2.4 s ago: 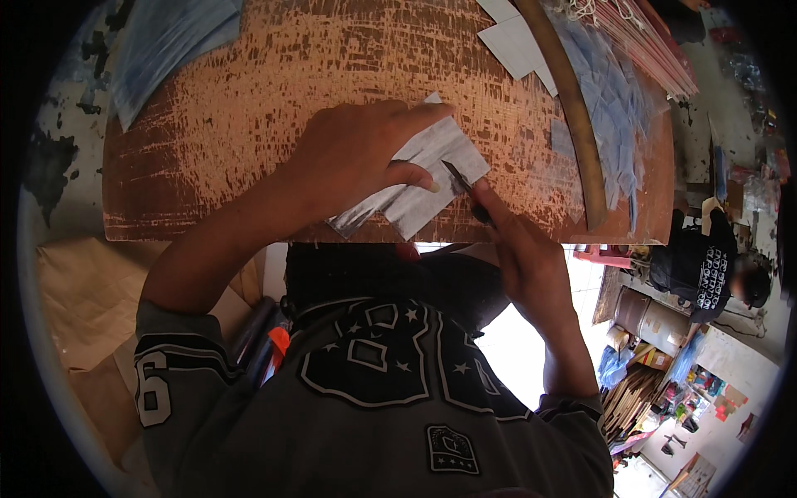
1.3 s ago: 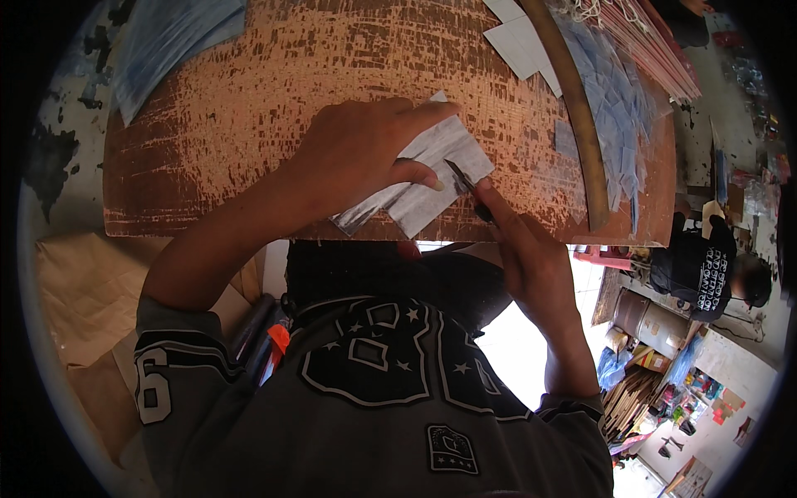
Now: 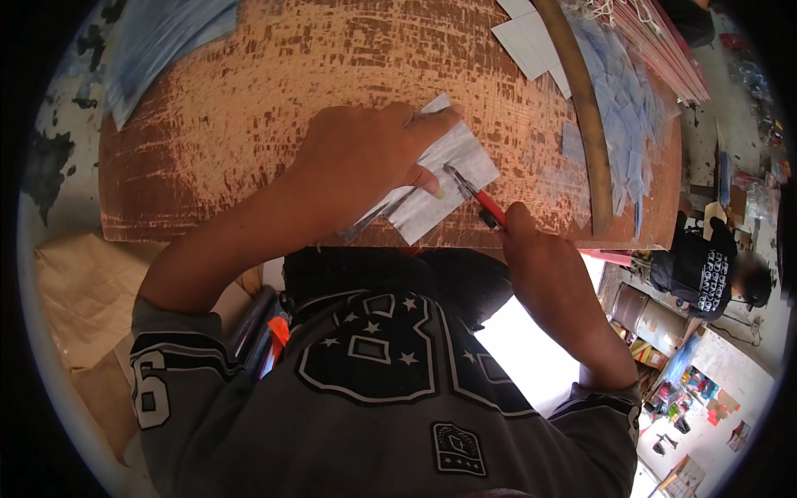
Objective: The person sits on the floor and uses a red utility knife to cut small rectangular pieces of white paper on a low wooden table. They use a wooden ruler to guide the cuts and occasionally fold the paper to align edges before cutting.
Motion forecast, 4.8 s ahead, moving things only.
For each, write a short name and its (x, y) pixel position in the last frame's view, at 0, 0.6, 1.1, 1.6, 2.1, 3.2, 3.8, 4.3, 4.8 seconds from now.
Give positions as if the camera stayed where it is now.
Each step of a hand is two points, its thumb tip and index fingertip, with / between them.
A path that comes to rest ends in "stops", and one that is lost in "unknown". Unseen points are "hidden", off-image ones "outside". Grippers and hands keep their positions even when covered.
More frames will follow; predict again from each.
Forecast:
red utility knife: (491, 207) (493, 217) (489, 205) (485, 206) (484, 208) (602, 152) (602, 129) (605, 141) (605, 141)
notched clear plastic sheets: (432, 172) (433, 174) (429, 170) (427, 170) (427, 172) (412, 166) (411, 145) (429, 165) (442, 181)
small clear plastic offcut: hidden hidden hidden hidden hidden (467, 155) (489, 118) (488, 137) (507, 150)
left hand: (425, 184)/(450, 115) (424, 183)/(448, 115) (425, 181)/(446, 111) (423, 181)/(448, 112) (422, 183)/(448, 115) (415, 177)/(444, 98) (431, 135)/(425, 119) (446, 139)/(446, 127) (457, 152)/(457, 139)
right hand: (504, 237)/(519, 234) (501, 245)/(514, 241) (494, 236)/(509, 231) (491, 234)/(506, 229) (496, 235)/(507, 228) (591, 167)/(601, 162) (584, 130)/(609, 116) (490, 150)/(489, 130) (508, 156)/(506, 148)

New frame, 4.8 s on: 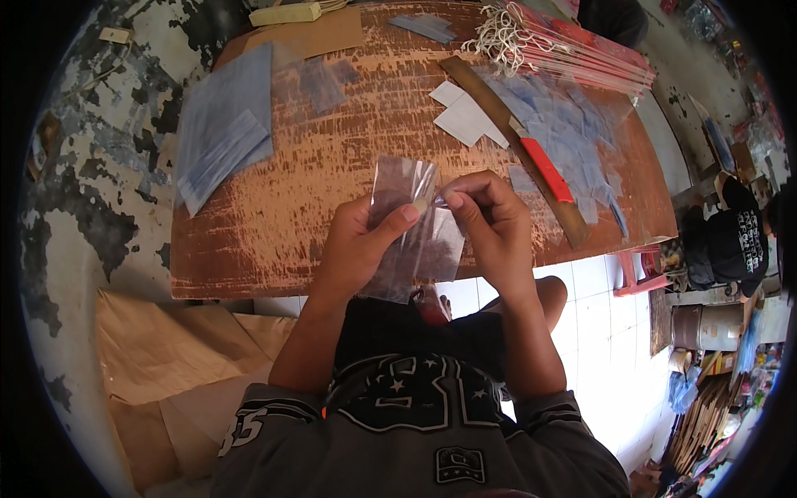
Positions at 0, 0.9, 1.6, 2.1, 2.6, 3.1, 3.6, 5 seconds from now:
notched clear plastic sheets: (411, 229) (363, 237) (370, 230) (358, 239) (359, 233) (395, 205) (320, 76) (347, 52)
pile of notched clear plastic pieces: (324, 83) (324, 83) (324, 83) (324, 83) (324, 83) (324, 83) (324, 83) (350, 60)
small clear plastic offcut: (446, 195) (501, 201) (462, 221) (470, 221) (568, 161) hidden hidden hidden
small clear plastic offcut: (467, 230) (467, 230) (464, 225) (469, 225) (567, 165) hidden hidden hidden
left hand: (412, 206)/(418, 202) (347, 218)/(351, 211) (360, 209)/(368, 205) (356, 218)/(363, 213) (341, 205)/(352, 193) (374, 190)/(375, 176) (312, 68)/(297, 80) (344, 70)/(337, 68)
right hand: (447, 199)/(445, 195) (508, 201)/(505, 193) (465, 242)/(473, 208) (464, 238)/(472, 219) (552, 157)/(563, 137) (460, 213)/(458, 209) (464, 217)/(464, 217) (464, 222)/(465, 219)

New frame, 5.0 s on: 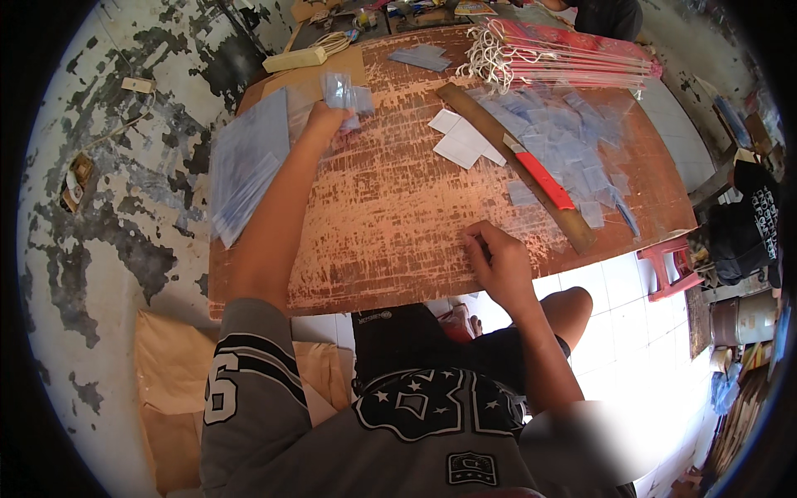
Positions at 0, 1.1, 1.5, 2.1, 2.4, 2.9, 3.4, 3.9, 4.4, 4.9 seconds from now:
notched clear plastic sheets: (344, 97) (417, 59) stops
pile of notched clear plastic pieces: (349, 103) (417, 61) stops
rectangular clear plastic sheets: (245, 199) (245, 199) (245, 199) (245, 199) (245, 199) (255, 184) (247, 184) (289, 204) (443, 279) (446, 305)
left hand: (353, 108)/(347, 107) (369, 43)/(360, 51) (307, 112)/(293, 117) (328, 142)/(311, 122) (292, 133)/(287, 121) (268, 198)/(247, 167) (254, 186)/(236, 178) (291, 194)/(283, 193) (418, 258)/(402, 227) (418, 256)/(406, 224)
right hand: (469, 240)/(470, 237) (469, 245)/(469, 239) (466, 245)/(466, 239) (467, 245)/(468, 240) (469, 245)/(468, 238) (468, 247)/(469, 241) (469, 245)/(470, 241) (464, 241)/(466, 235) (475, 239)/(489, 196) (485, 261)/(491, 233)

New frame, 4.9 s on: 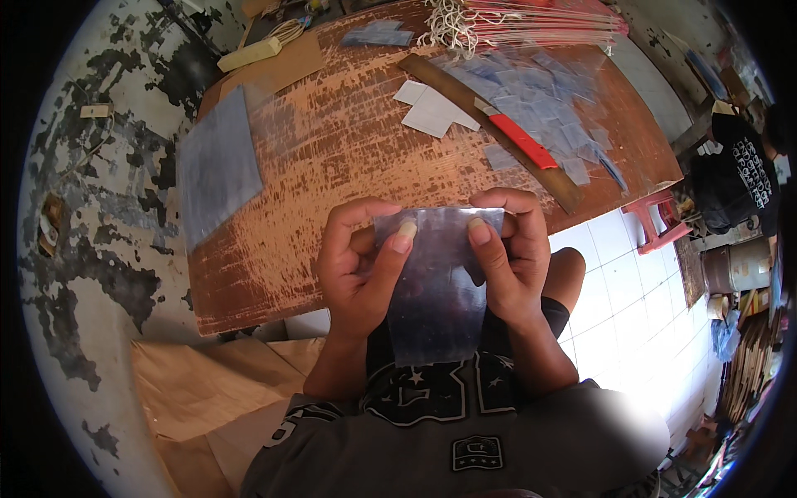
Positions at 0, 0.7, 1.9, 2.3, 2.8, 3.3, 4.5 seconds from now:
rectangular clear plastic sheets: (437, 284) (436, 282) (432, 299) (445, 271) (440, 224) (395, 230) (395, 226)
left hand: (401, 237)/(382, 203) (385, 242)/(369, 216) (410, 259)/(410, 234) (424, 261)/(417, 223) (393, 271)/(391, 256) (350, 240)/(353, 233) (401, 94)/(382, 104)
right hand: (473, 232)/(476, 201) (460, 237)/(463, 209) (452, 243)/(453, 225) (487, 207)/(492, 190) (518, 189)/(525, 180) (483, 210)/(480, 195) (462, 221)/(460, 213)

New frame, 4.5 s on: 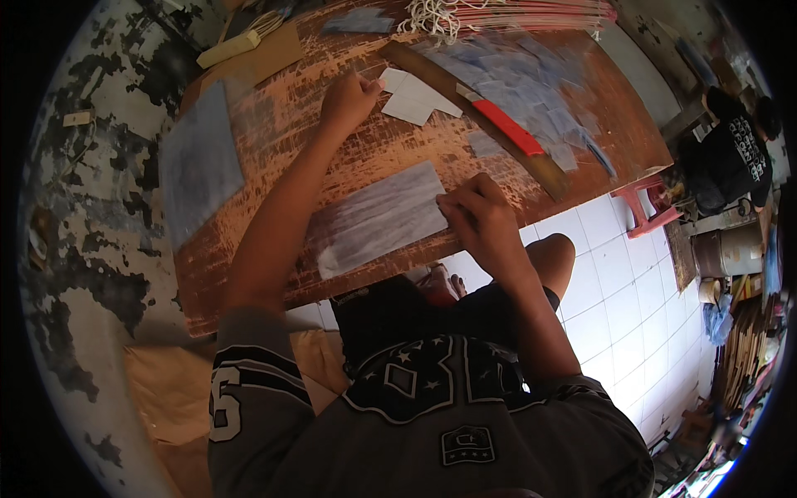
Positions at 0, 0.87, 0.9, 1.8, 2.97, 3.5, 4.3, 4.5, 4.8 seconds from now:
white T-shaped paper template: (415, 98) (370, 108) (367, 107) (385, 212) stops
long brown ruler: (479, 112) (463, 120) (461, 120) (451, 120) stops
left hand: (382, 81)/(363, 93) (324, 76)/(328, 82) (321, 75)/(325, 80) (317, 219)/(312, 208) (344, 247)/(336, 229) (344, 244)/(339, 225) stops
right hand: (447, 210)/(444, 201) (444, 209)/(445, 202) (445, 209)/(445, 202) (446, 213)/(445, 202) (442, 218)/(448, 194) (430, 219)/(437, 183) (441, 214)/(440, 181) stops

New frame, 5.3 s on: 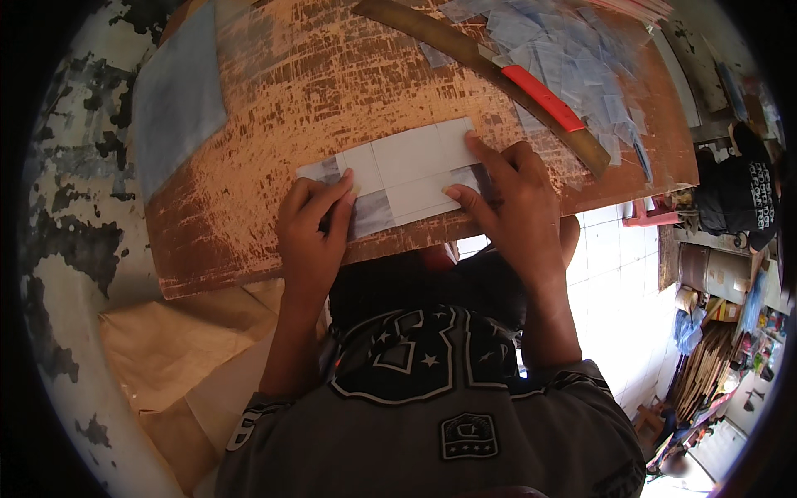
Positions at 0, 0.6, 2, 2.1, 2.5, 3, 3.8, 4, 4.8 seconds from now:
rectangular clear plastic sheets: (389, 182) (389, 182) (389, 182) (389, 182) (389, 182) (389, 182) (385, 182) (383, 180) (403, 140)
white T-shaped paper template: (410, 168) (409, 168) (417, 164) (414, 163) (404, 169) (406, 168) (405, 165) (404, 164) (410, 102)
left hand: (351, 197)/(349, 175) (352, 198)/(349, 179) (409, 162)/(392, 126) (391, 167)/(371, 131) (346, 187)/(317, 157) (338, 154)/(327, 164) (379, 136)/(367, 150) (405, 131)/(395, 142) (383, 98)/(382, 99)
right hand: (452, 192)/(473, 145) (449, 198)/(473, 143) (440, 195)/(465, 141) (440, 196)/(464, 141) (443, 199)/(468, 142) (444, 197)/(469, 141) (442, 194)/(466, 139) (443, 195)/(467, 140) (535, 170)/(533, 142)

